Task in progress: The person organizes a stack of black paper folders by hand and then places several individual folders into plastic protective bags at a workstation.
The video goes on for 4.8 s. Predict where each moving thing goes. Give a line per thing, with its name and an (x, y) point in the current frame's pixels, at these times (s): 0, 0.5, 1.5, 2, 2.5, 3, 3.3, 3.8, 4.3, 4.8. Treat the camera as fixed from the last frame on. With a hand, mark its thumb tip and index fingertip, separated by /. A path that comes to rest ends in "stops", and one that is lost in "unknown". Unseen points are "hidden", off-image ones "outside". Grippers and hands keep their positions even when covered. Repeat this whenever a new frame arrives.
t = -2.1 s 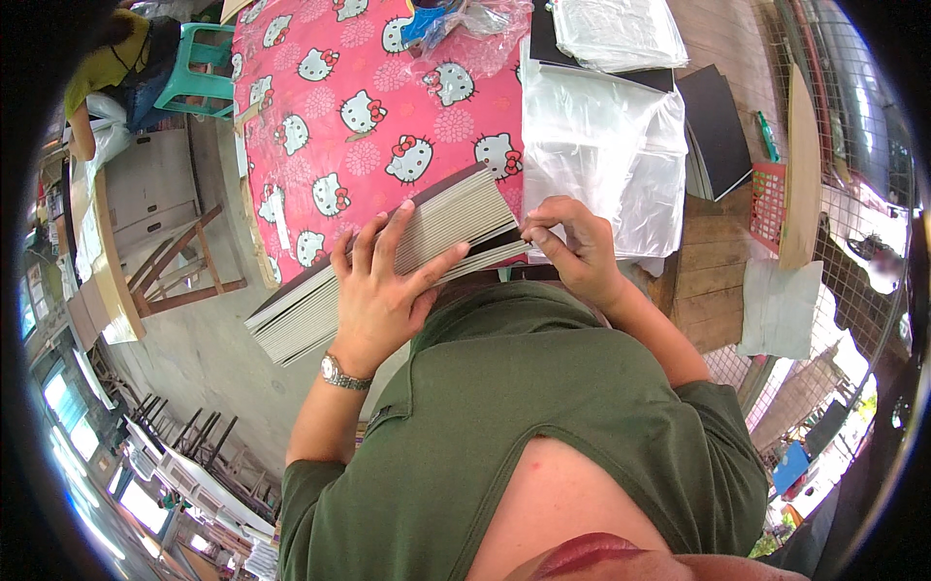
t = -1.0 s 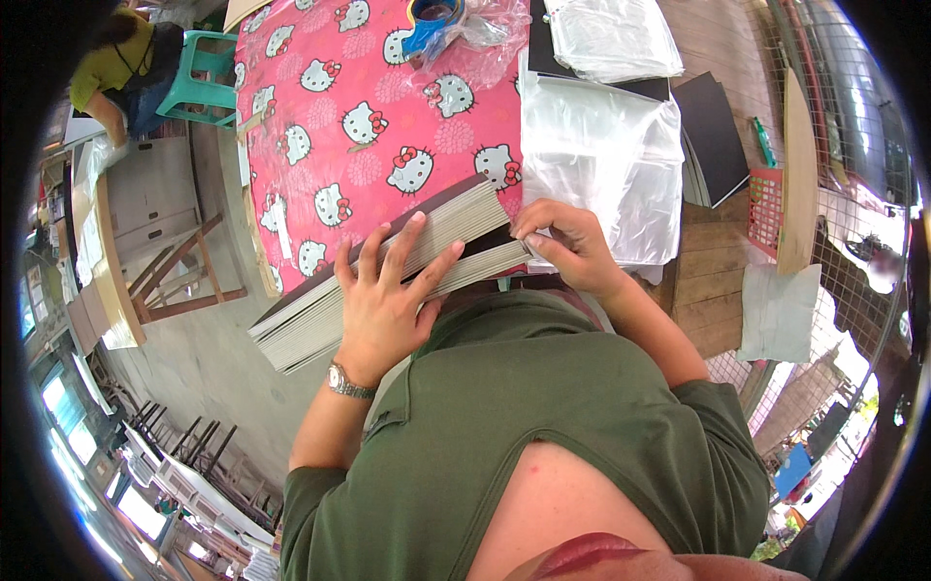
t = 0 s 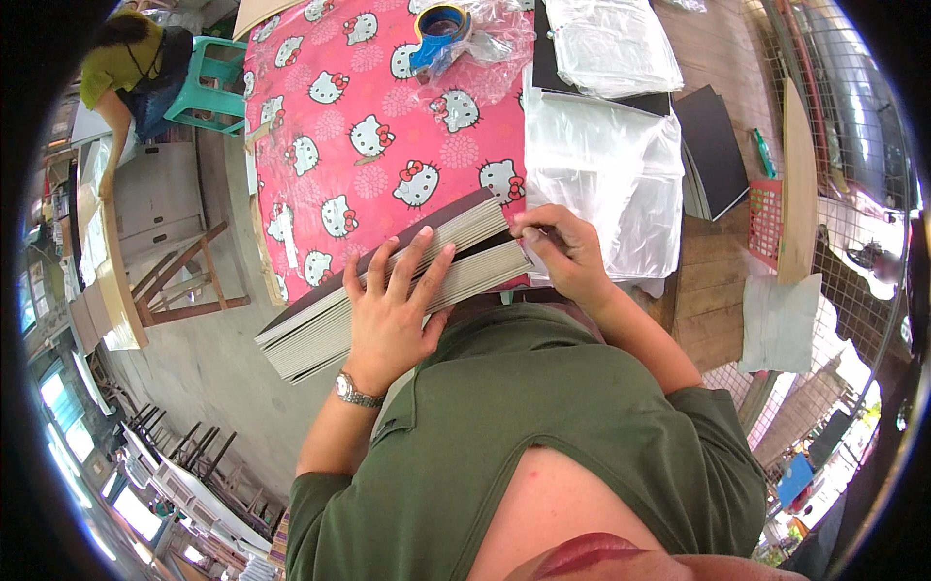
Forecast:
stack of black folders: (393, 285) (391, 286) (392, 286) (392, 285) (397, 289) (398, 291) (401, 289) (427, 273) (433, 255) (430, 260)
black folder: hidden hidden hidden hidden (379, 254) (378, 255) (365, 244) (477, 46) (742, 130) (714, 165)
right hand: (526, 236)/(516, 217) (527, 239)/(509, 217) (529, 240)/(510, 221) (524, 223)/(510, 213) (490, 202)/(493, 210) (491, 204)/(489, 204) (471, 189)/(464, 170) (672, 68)/(665, 76) (782, 205)/(781, 204) (666, 261)/(666, 264)

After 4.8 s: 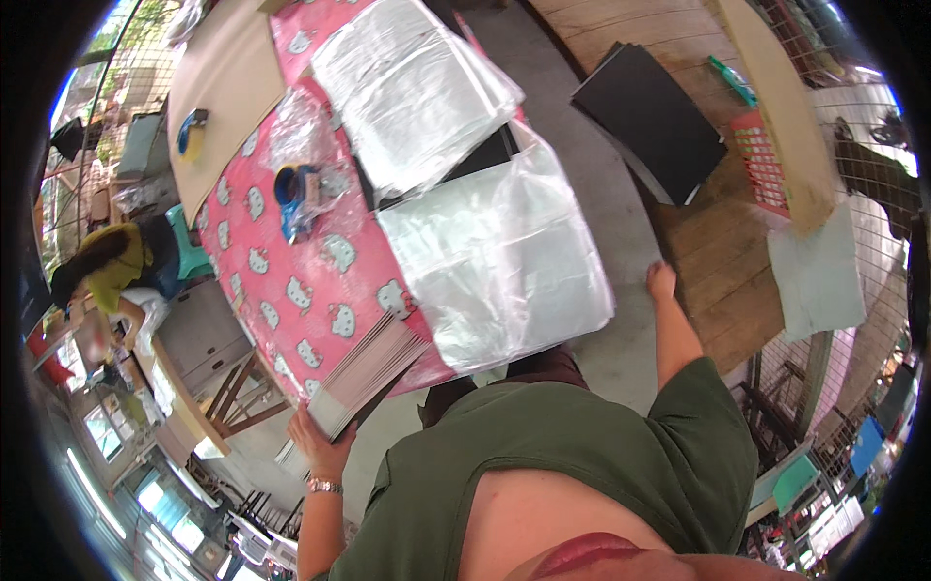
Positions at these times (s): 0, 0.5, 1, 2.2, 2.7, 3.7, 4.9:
stack of black folders: (354, 389) (350, 377) (351, 384) (356, 477) (349, 459) (372, 330) (381, 340)
blue tape dispenser: (297, 199) (297, 199) (297, 199) (297, 199) (297, 199) (297, 199) (281, 157)
left hand: (352, 425)/(301, 400) (353, 413)/(299, 387) (354, 416)/(305, 390) (371, 466)/(325, 464) (359, 513)/(316, 520) (304, 309)/(325, 302) (292, 191)/(300, 170)
right hand: (650, 265)/(653, 266) (504, 414)/(501, 392) (502, 381)/(504, 369) (391, 385)/(399, 375) (391, 424)/(365, 405) (386, 305)/(412, 290) (503, 337)/(498, 328)

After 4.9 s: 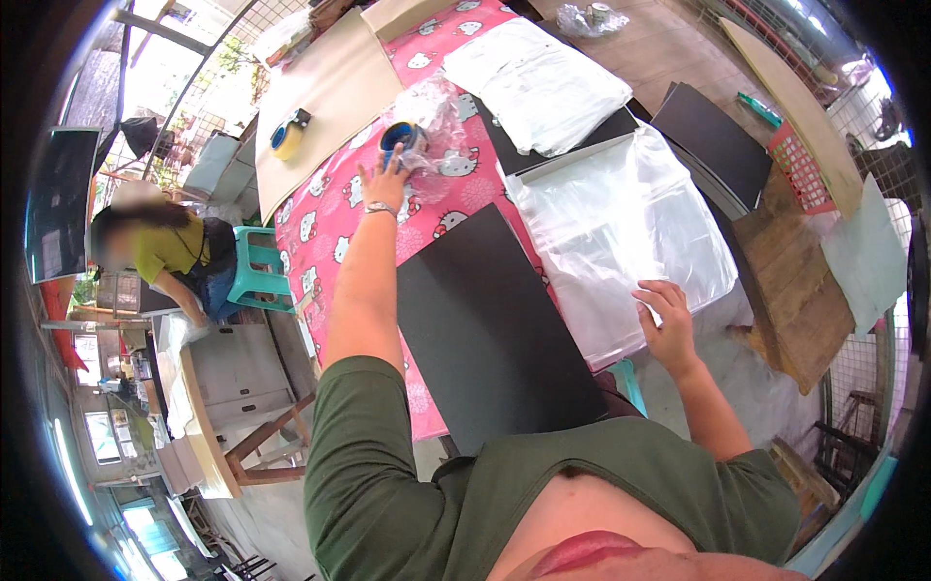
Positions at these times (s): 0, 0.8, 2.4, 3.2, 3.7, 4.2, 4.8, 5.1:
clear plastic bag: (623, 240) (623, 241) (628, 242) (578, 375) (490, 403) (464, 398) (480, 393) (510, 386)
left hand: (402, 184)/(413, 166) (431, 402)/(427, 386) (448, 349)/(433, 328) (562, 415)/(503, 345) (425, 361)/(427, 347) (407, 363)/(400, 370) (402, 376)/(375, 358) (441, 393)/(441, 382)
right hand: (645, 307)/(640, 295) (621, 291)/(617, 283) (644, 274)/(656, 279) (518, 399)/(512, 385) (546, 295)/(550, 269) (431, 357)/(433, 316) (451, 340)/(453, 341) (443, 323)/(441, 331)

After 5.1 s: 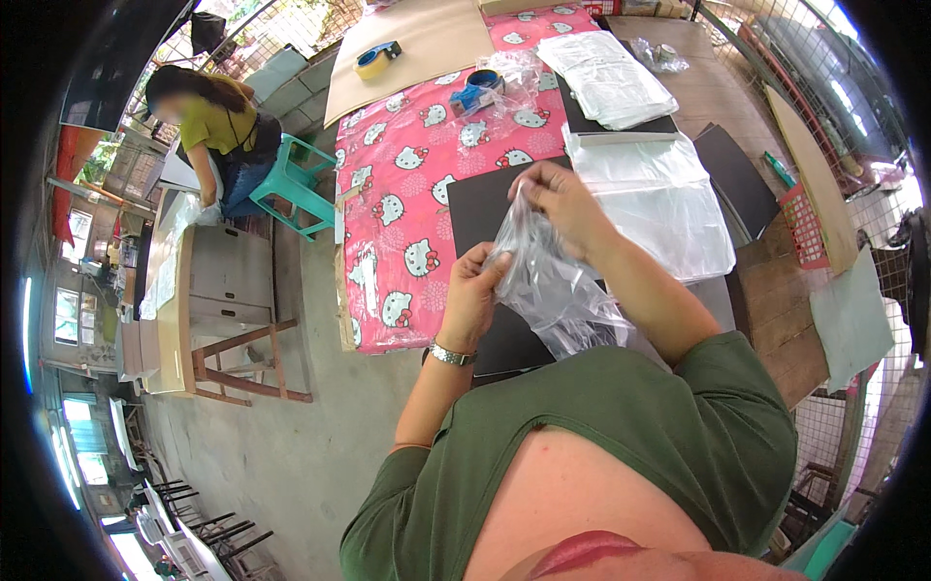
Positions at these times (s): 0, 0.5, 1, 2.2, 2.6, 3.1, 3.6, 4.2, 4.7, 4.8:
black folder with white back: (509, 261) (509, 261) (509, 261) (509, 261) (540, 282) (536, 254) (502, 254) (491, 176) (552, 384) (551, 388)
clear plastic bag: (550, 276) (487, 294) (537, 228) (505, 180) (518, 182) (498, 146) (499, 210) (497, 152) (558, 398) (559, 398)
left hand: (497, 254)/(498, 246) (422, 254)/(446, 248) (471, 271)/(486, 266) (449, 187)/(448, 190) (455, 189)/(457, 188) (376, 156)/(373, 169) (417, 313)/(423, 306) (376, 212)/(375, 195) (432, 335)/(438, 343) (434, 347)/(447, 346)
right hand: (523, 189)/(517, 197) (580, 273)/(566, 275) (592, 149)/(586, 153) (567, 166)/(565, 160) (572, 160)/(574, 158) (624, 110)/(592, 91) (626, 275)/(614, 271) (598, 201)/(590, 197) (618, 286)/(609, 286) (625, 301)/(611, 296)

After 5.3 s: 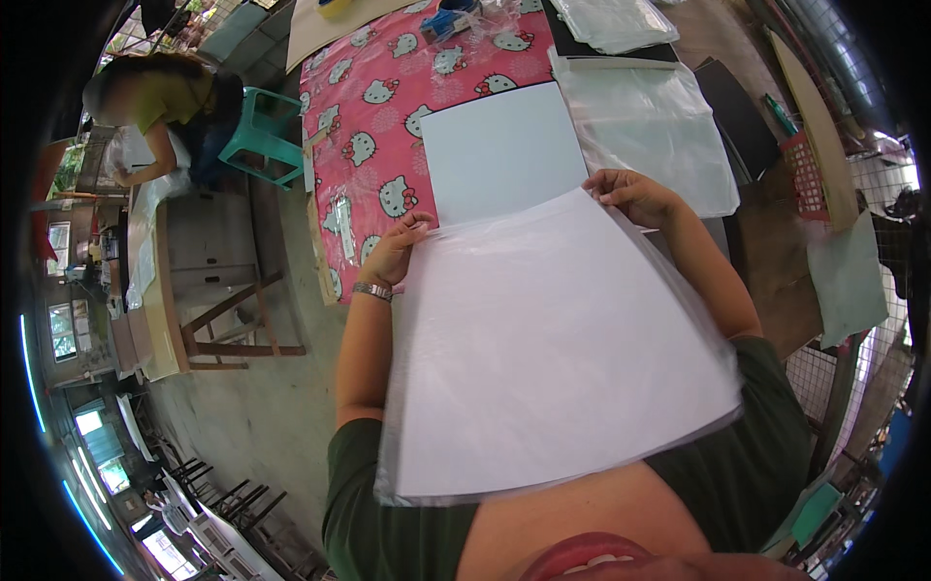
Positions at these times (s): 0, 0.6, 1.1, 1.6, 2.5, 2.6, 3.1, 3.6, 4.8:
black folder with white back: (550, 349) (577, 349) (582, 344) (474, 111) (365, 199) (362, 196) stops
clear plastic bag: (550, 356) (578, 349) (578, 344) (472, 115) (365, 195) (362, 195) stops
clear plastic bag: (647, 131) (647, 131) (647, 131) (647, 131) (646, 148) (644, 146) (601, 245) (482, 264) (523, 243)
left hand: (425, 228)/(430, 221) (453, 244)/(454, 242) (439, 290)/(436, 260) (447, 218)/(440, 210) (413, 255)/(398, 222) (426, 262)/(418, 236) (479, 256)/(461, 226) (452, 191)/(442, 178) (381, 230)/(401, 203)
right hand: (607, 201)/(590, 188) (605, 171)/(598, 164) (620, 204)/(612, 187) (559, 177)/(566, 164) (665, 150)/(666, 146) (656, 147)/(662, 144) (541, 254)/(561, 248) (488, 171)/(498, 175) (573, 200)/(571, 202)

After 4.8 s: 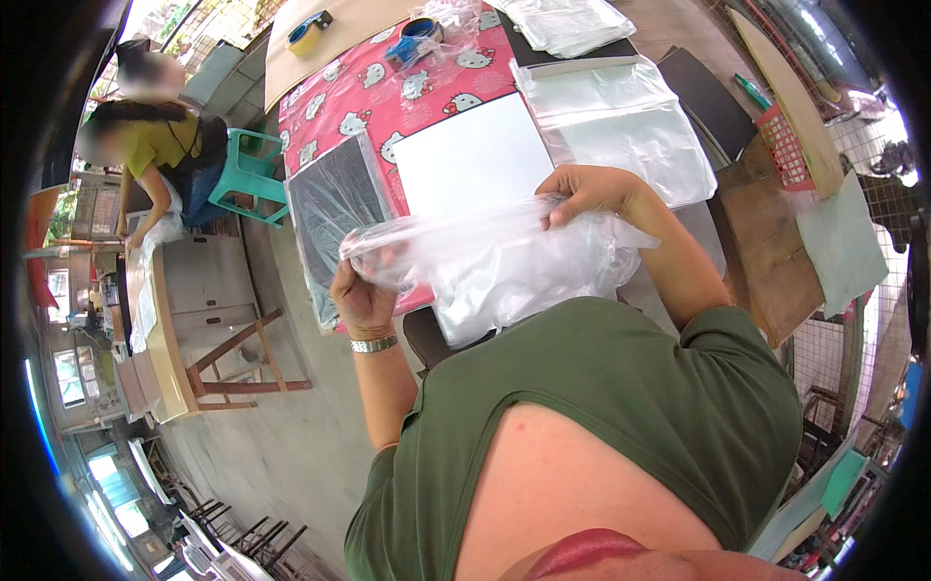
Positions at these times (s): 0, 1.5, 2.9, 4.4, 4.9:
black folder with white back: (477, 182) (481, 223) (506, 213) stops
clear plastic bag: (487, 254) (450, 138) (461, 158) (476, 134) (490, 124)
clear plastic bag: (560, 283) (558, 272) (615, 114) (644, 115) (644, 115)
left hand: (359, 259)/(375, 231) (384, 152)/(391, 160) (385, 154)/(396, 157) (382, 120)/(396, 119) (403, 127)/(417, 134)
right hand: (539, 206)/(539, 208) (512, 103)/(514, 105) (582, 68)/(585, 60) (548, 122)/(525, 114) (564, 86)/(538, 61)

